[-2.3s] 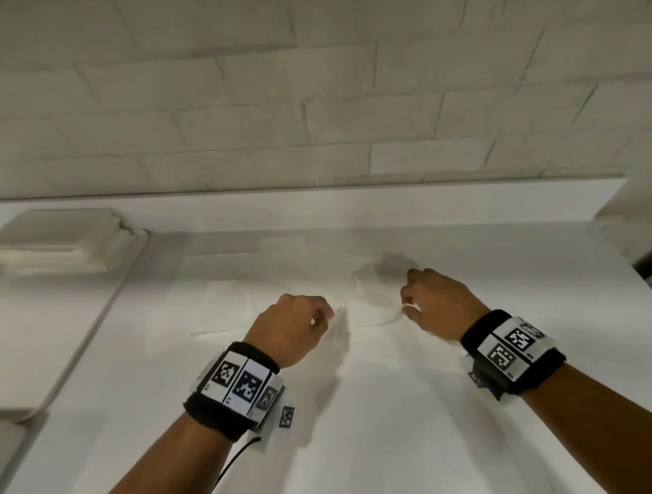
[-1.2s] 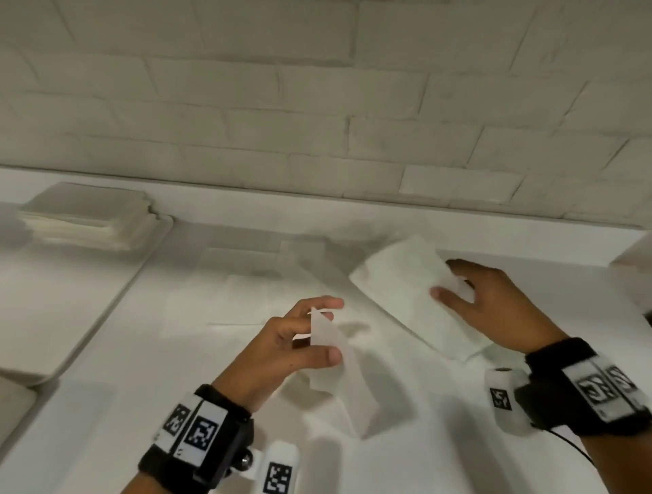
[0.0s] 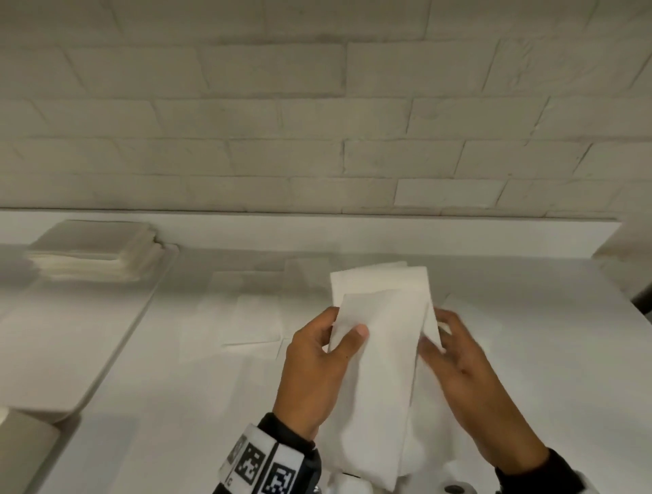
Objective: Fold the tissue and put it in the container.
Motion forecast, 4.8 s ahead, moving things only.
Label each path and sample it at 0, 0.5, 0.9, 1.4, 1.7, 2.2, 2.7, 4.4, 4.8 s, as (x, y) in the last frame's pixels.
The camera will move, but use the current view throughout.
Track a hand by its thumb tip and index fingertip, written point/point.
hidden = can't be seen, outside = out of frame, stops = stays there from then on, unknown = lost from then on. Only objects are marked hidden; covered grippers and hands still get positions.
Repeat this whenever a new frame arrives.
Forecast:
white tissue bunch: (379, 362) (325, 383) (360, 372) (379, 397) (401, 375) (366, 347) (361, 350) hidden hidden
white tissue bunch: hidden (459, 360) (459, 360) (459, 360) (459, 360) (459, 360) (459, 360) (433, 335) (423, 326)
left hand: (367, 324)/(366, 307) (324, 359)/(332, 334) (352, 376)/(344, 361) (366, 360)/(375, 350) (360, 376)/(372, 351) (340, 357)/(362, 332) (334, 363)/(357, 346) (145, 318)/(138, 304) (402, 372)/(392, 378)
right hand: (410, 334)/(412, 308) (348, 353)/(346, 316) (378, 374)/(369, 338) (397, 366)/(379, 356) (389, 373)/(382, 340) (374, 360)/(369, 326) (372, 389)/(361, 363) (433, 339)/(431, 306) (443, 327)/(453, 330)

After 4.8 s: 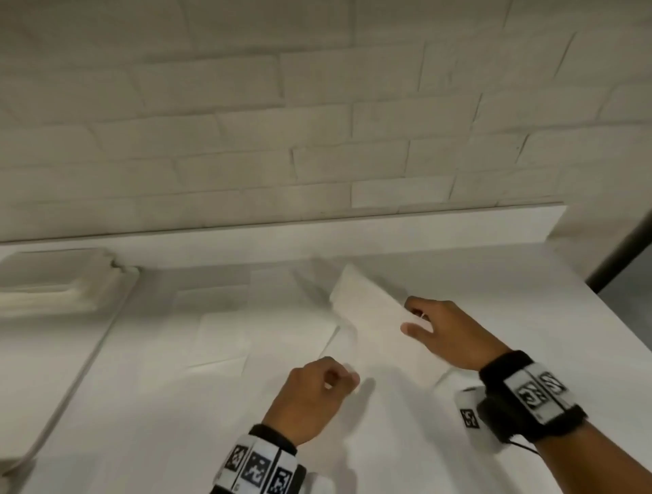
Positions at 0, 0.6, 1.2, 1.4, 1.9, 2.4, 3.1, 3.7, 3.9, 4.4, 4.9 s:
white tissue bunch: (385, 326) (376, 405) (417, 362) (436, 325) (339, 384) (335, 399) (299, 427) (263, 425) (242, 374) (274, 390) (98, 438)
left hand: (362, 375)/(354, 382) (336, 331)/(363, 346) (252, 320)/(259, 304) (295, 344)/(299, 332) (302, 366)/(322, 352) (297, 385)/(298, 377) (289, 405)/(292, 370) (251, 386)/(260, 350) (232, 385)/(241, 333) (267, 383)/(282, 342) (120, 413)/(145, 391)
right hand: (401, 326)/(410, 327) (378, 397)/(408, 384) (443, 370)/(438, 351) (407, 369)/(410, 342) (354, 392)/(362, 365) (348, 401)/(351, 372) (314, 414)/(317, 376) (297, 394)/(281, 383) (276, 374)/(265, 351) (278, 387)/(275, 371) (184, 441)/(176, 416)

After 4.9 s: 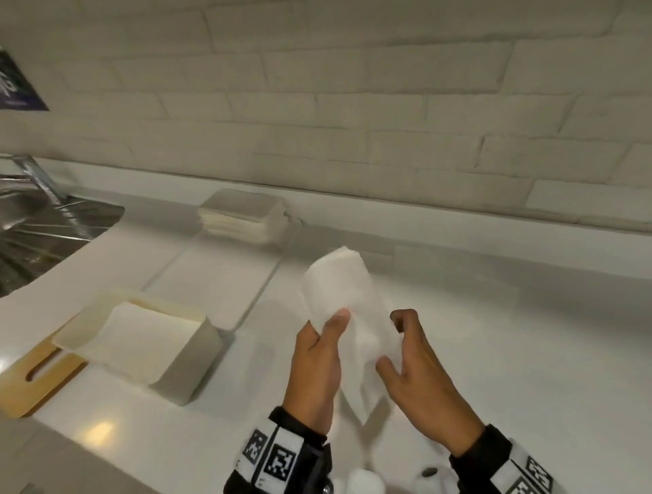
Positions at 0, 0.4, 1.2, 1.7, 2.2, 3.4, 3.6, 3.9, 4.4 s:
white tissue bunch: (351, 321) (149, 317) (144, 350) (146, 343) stops
white tissue bunch: (367, 292) (367, 292) (367, 292) (367, 292) (373, 294) (428, 319) (412, 300) (415, 330) (450, 342)
left hand: (346, 314)/(360, 305) (79, 295)/(64, 268) (104, 321)/(97, 290) (367, 306)/(376, 273) (351, 260)/(364, 264) (428, 283)/(429, 287) (408, 277)/(396, 230) (439, 310)/(434, 292) (443, 306)/(441, 299)
right hand: (378, 354)/(381, 332) (164, 314)/(144, 282) (139, 331)/(156, 299) (465, 345)/(460, 331) (430, 298)/(447, 291) (459, 306)/(437, 303) (457, 343)/(475, 340) (479, 370)/(482, 352) (467, 339)/(452, 318)

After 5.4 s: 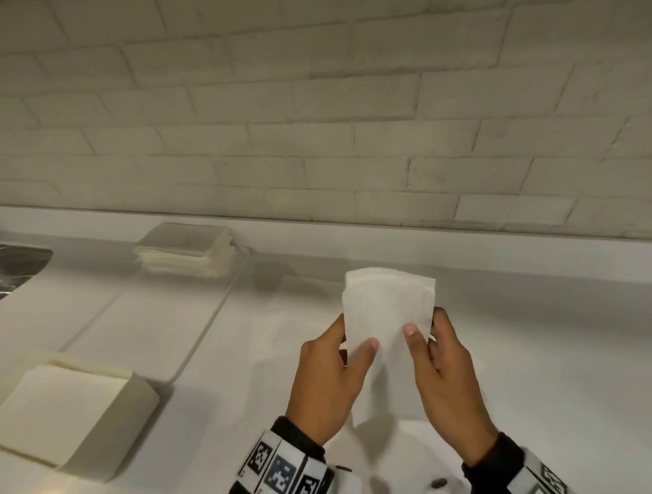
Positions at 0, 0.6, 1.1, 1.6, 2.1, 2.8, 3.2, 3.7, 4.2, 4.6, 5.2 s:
white tissue bunch: (387, 326) (396, 324) (345, 359) (56, 368) (72, 413) (68, 409) stops
white tissue bunch: (311, 297) (311, 297) (311, 297) (311, 297) (311, 297) (311, 297) (443, 316) (398, 320) (376, 359) (393, 339) (404, 389)
left hand: (374, 337)/(376, 317) (371, 346)/(375, 310) (351, 362)/(341, 345) outside outside (302, 325)/(311, 302) (323, 325)/(328, 314) (336, 303)/(328, 301) (346, 301)/(364, 306) (377, 329)/(384, 311) (394, 358)/(402, 348)
right hand: (410, 326)/(402, 317) (400, 349)/(398, 317) (349, 383)/(332, 355) (59, 366)/(53, 356) (90, 395)/(64, 365) (425, 334)/(444, 316) (448, 309)/(444, 299) (406, 316)/(396, 300) (381, 328)/(384, 316) (415, 329)/(409, 313) (427, 360)/(423, 359)

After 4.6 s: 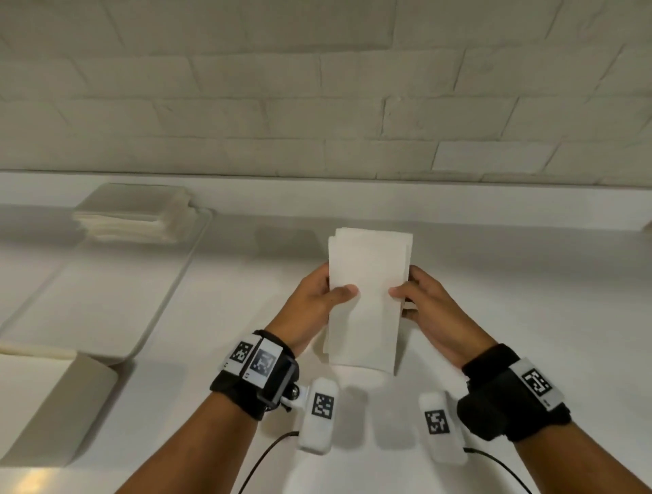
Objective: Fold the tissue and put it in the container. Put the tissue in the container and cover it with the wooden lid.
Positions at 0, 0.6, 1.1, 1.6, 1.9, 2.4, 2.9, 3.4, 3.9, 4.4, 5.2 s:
white tissue bunch: (368, 298) (380, 347) (396, 294) (388, 295) (361, 285) (119, 338) (78, 378) (95, 396) (129, 401) stops
stack of folded white tissues: hidden hidden hidden hidden hidden hidden (128, 202) (128, 202) (128, 202) (128, 202) (120, 189)
left hand: (351, 290)/(358, 270) (368, 319)/(377, 308) (382, 317)/(387, 297) (379, 335)/(389, 306) (342, 323)/(350, 293) outside outside outside outside (84, 198)/(82, 210) (87, 191)/(89, 208)
right hand: (391, 288)/(384, 271) (402, 319)/(398, 317) (407, 324)/(400, 306) (409, 346)/(403, 316) (371, 343)/(364, 315) (59, 368)/(42, 361) (41, 370)/(34, 369) (7, 448)/(0, 387) outside/(8, 268) (155, 200)/(178, 213) (126, 176)/(153, 162)

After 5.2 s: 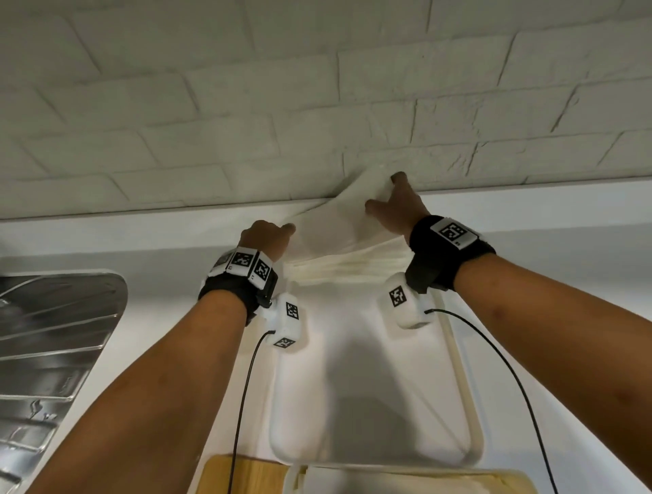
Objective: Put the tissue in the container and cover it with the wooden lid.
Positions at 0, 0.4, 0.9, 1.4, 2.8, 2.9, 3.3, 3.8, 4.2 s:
stack of folded white tissues: (341, 219) (317, 156) outside outside hidden hidden hidden outside hidden
stack of folded white tissues: hidden hidden (363, 320) (363, 320) (348, 237) (348, 236) (343, 228) (353, 347) outside
left hand: (290, 226)/(282, 245) (224, 173)/(308, 225) outside/(305, 432) outside/(319, 492) (304, 248)/(287, 234) (307, 246)/(291, 227) (297, 240)/(281, 222) (254, 355)/(285, 331) outside
right hand: (366, 204)/(384, 182) (336, 111)/(358, 73) outside/(536, 462) outside (395, 234)/(406, 233) (393, 233)/(406, 225) (386, 206)/(387, 199) (467, 327)/(467, 268) outside

